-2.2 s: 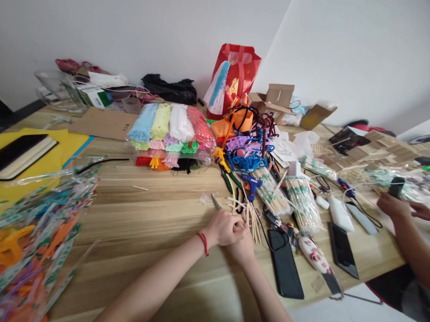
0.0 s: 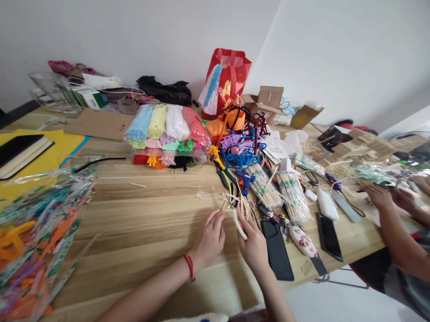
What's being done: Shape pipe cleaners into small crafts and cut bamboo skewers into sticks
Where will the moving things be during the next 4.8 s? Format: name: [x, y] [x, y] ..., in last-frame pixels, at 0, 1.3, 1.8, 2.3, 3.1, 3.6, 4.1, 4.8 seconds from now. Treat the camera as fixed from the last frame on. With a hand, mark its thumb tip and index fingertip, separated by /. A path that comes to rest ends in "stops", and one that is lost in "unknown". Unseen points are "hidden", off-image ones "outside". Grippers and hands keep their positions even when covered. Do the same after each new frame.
white-handled scissors: [236, 219] [204, 219] [197, 222] [195, 221] [191, 223] [193, 218] [223, 214] [214, 203]
left hand: [222, 228]/[229, 215] [215, 232]/[208, 217] unknown
right hand: [241, 229]/[237, 213] [212, 231]/[205, 216] [205, 236]/[199, 221] [203, 236]/[197, 220] [200, 238]/[193, 223] [202, 235]/[194, 220] [228, 227]/[226, 214] [224, 225]/[219, 217]

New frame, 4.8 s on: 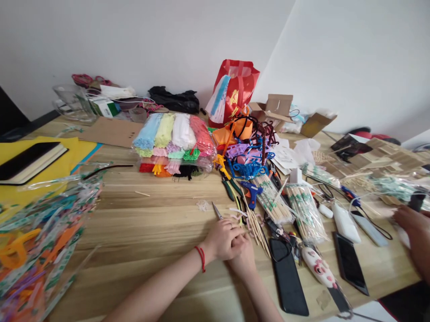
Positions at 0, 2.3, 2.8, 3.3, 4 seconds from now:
white-handled scissors: [219, 216] hidden [212, 217] [217, 226] [226, 240]
left hand: [246, 246]/[249, 236] [240, 235]/[234, 239] [241, 239]/[236, 244] [244, 239]/[238, 245] [210, 196]/[215, 193]

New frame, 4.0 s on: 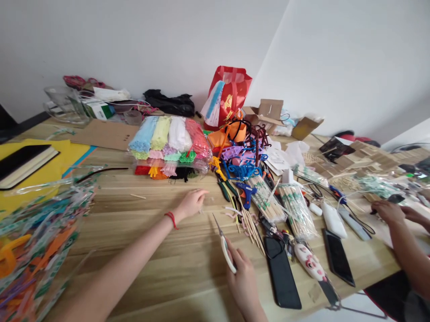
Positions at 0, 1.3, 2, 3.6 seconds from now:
white-handled scissors: [222, 240] [217, 223] [216, 216] [211, 223]
left hand: [207, 198]/[212, 195] [187, 213]/[184, 217] [180, 213]/[183, 210] unknown
right hand: [233, 258]/[225, 239] [222, 235]/[219, 222] [221, 231]/[217, 219] [227, 251]/[219, 240]

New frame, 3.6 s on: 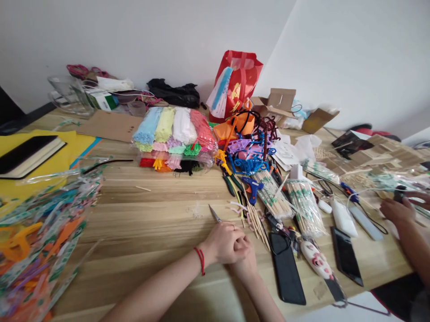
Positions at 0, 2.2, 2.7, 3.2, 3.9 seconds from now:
white-handled scissors: [216, 217] hidden hidden [218, 205] [235, 216]

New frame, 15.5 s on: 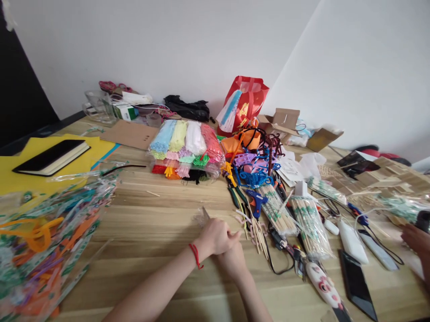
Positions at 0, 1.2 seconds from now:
white-handled scissors: [206, 216] [215, 228]
left hand: [239, 233]/[227, 243] [201, 214]/[206, 215]
right hand: [229, 233]/[225, 226] [221, 241]/[217, 228]

